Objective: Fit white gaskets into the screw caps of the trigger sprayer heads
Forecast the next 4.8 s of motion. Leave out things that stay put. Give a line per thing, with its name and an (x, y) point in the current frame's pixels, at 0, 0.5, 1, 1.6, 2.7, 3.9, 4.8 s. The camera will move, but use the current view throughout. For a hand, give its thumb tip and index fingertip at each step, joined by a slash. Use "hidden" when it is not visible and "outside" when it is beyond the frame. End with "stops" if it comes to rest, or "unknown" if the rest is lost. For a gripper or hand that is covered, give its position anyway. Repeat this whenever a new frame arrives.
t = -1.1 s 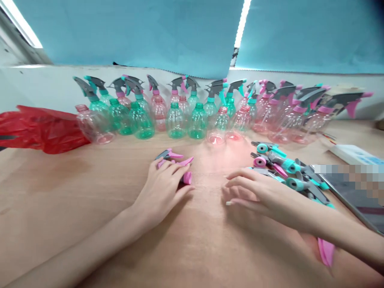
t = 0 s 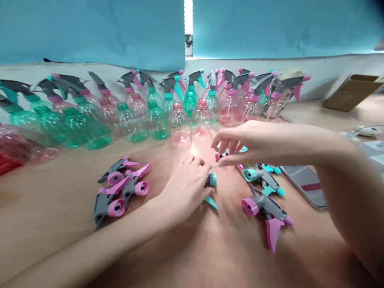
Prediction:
teal and grey trigger sprayer head: (208, 184) (177, 191) (170, 198) (168, 190) (175, 199) (165, 192) (165, 195)
left hand: (210, 187)/(207, 179) (184, 191)/(187, 179) (177, 197)/(181, 184) (178, 192)/(179, 178) (179, 197)/(183, 188) (174, 195)/(172, 184) (174, 197)/(170, 187)
right hand: (219, 166)/(221, 158) (187, 156)/(187, 153) (188, 177)/(184, 173) (192, 174)/(190, 168) (183, 201)/(190, 187) (187, 205)/(180, 198) (185, 201)/(177, 203)

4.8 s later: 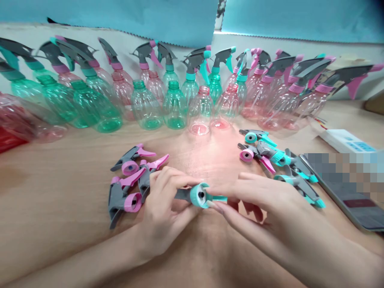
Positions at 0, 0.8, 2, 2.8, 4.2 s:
teal and grey trigger sprayer head: (195, 196) (195, 200) (205, 206) (206, 207) (207, 203)
left hand: (202, 198)/(200, 186) (200, 197)/(201, 188) (218, 216)/(219, 193) (221, 218)/(221, 193) (215, 207)/(218, 189)
right hand: (223, 208)/(212, 209) (212, 223)/(200, 209) (230, 210)/(233, 220) (222, 208)/(235, 193) (226, 214)/(231, 199)

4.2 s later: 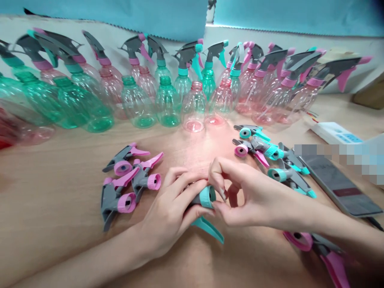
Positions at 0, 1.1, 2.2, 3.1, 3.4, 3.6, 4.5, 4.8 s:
teal and grey trigger sprayer head: (202, 201) (199, 198) (200, 204) (198, 203) (199, 205) (196, 203) (197, 204) (204, 220)
left hand: (209, 204)/(213, 186) (206, 201)/(207, 184) (208, 211)/(207, 188) (204, 206)/(206, 188) (205, 210)/(208, 191) (204, 209)/(207, 189) (207, 211)/(208, 193) (216, 238)/(217, 203)
right hand: (221, 210)/(225, 195) (213, 190)/(215, 192) (218, 192)/(236, 189) (227, 197)/(220, 191) (226, 199)/(217, 196) (219, 200)/(214, 189) (220, 201)/(215, 204) (241, 216)/(242, 218)

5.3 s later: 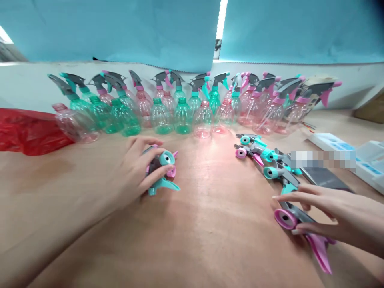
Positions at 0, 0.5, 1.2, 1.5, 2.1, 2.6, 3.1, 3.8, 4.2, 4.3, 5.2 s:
teal and grey trigger sprayer head: (160, 168) (146, 174) (136, 177) stops
pink and grey trigger sprayer head: (303, 225) (264, 210) (192, 177) (197, 178) (200, 177) (201, 178) (198, 175) (198, 175) (198, 178) (198, 178) (195, 173)
left hand: (169, 167)/(169, 156) (165, 165)/(166, 150) (204, 183)/(200, 162) (207, 178)/(208, 168) (209, 184)/(206, 172) (208, 185)/(206, 173) (205, 181)/(204, 171) (197, 180)/(202, 173) (200, 181)/(202, 175) (198, 181)/(203, 174) (208, 179)/(200, 169)
right hand: (294, 219)/(277, 203) (256, 209)/(249, 201) (201, 181)/(198, 172) (210, 181)/(206, 175) (210, 170)/(212, 171) (208, 182)/(213, 169) (201, 180)/(215, 168) (206, 181)/(213, 175) (212, 180)/(212, 179) (212, 180)/(213, 181) (206, 167)/(198, 173)

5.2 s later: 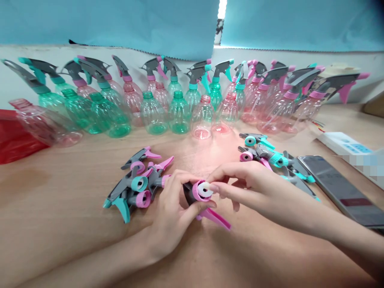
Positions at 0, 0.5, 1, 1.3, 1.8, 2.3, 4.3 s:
pink and grey trigger sprayer head: (197, 194) (195, 192) (195, 184) (199, 187) (198, 188) (198, 188) (225, 174)
left hand: (213, 198)/(202, 185) (207, 194)/(201, 183) (210, 186)/(206, 176) (214, 190)/(209, 178) (212, 189)/(209, 179) (213, 189)/(210, 178) outside
right hand: (212, 188)/(201, 195) (208, 184)/(209, 187) (204, 178)/(205, 181) (208, 180)/(203, 183) (209, 182)/(206, 190) (208, 182)/(205, 189) (224, 167)/(228, 165)

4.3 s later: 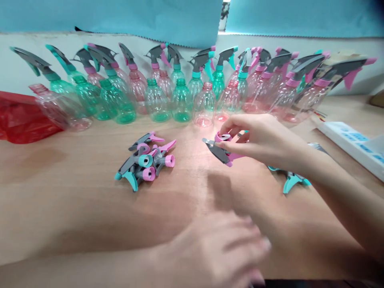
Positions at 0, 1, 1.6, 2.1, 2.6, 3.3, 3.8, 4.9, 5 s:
pink and grey trigger sprayer head: (220, 150) (212, 151) (213, 150) (212, 150) (212, 151) (198, 164) (200, 166) stops
left hand: (256, 283)/(265, 251) (224, 208)/(215, 166) (215, 233)/(209, 178) (217, 240)/(217, 193) (216, 236)/(241, 233) (203, 170)/(201, 159) (206, 174)/(205, 161) (207, 175)/(208, 163) (207, 174)/(209, 161)
right hand: (219, 142)/(223, 143) (210, 155)/(211, 153) (212, 153)/(214, 153) (211, 154)/(213, 152) (214, 155)/(213, 153) (205, 170)/(205, 166) (212, 161)/(211, 165) (211, 165)/(207, 171) (212, 166)/(208, 170)

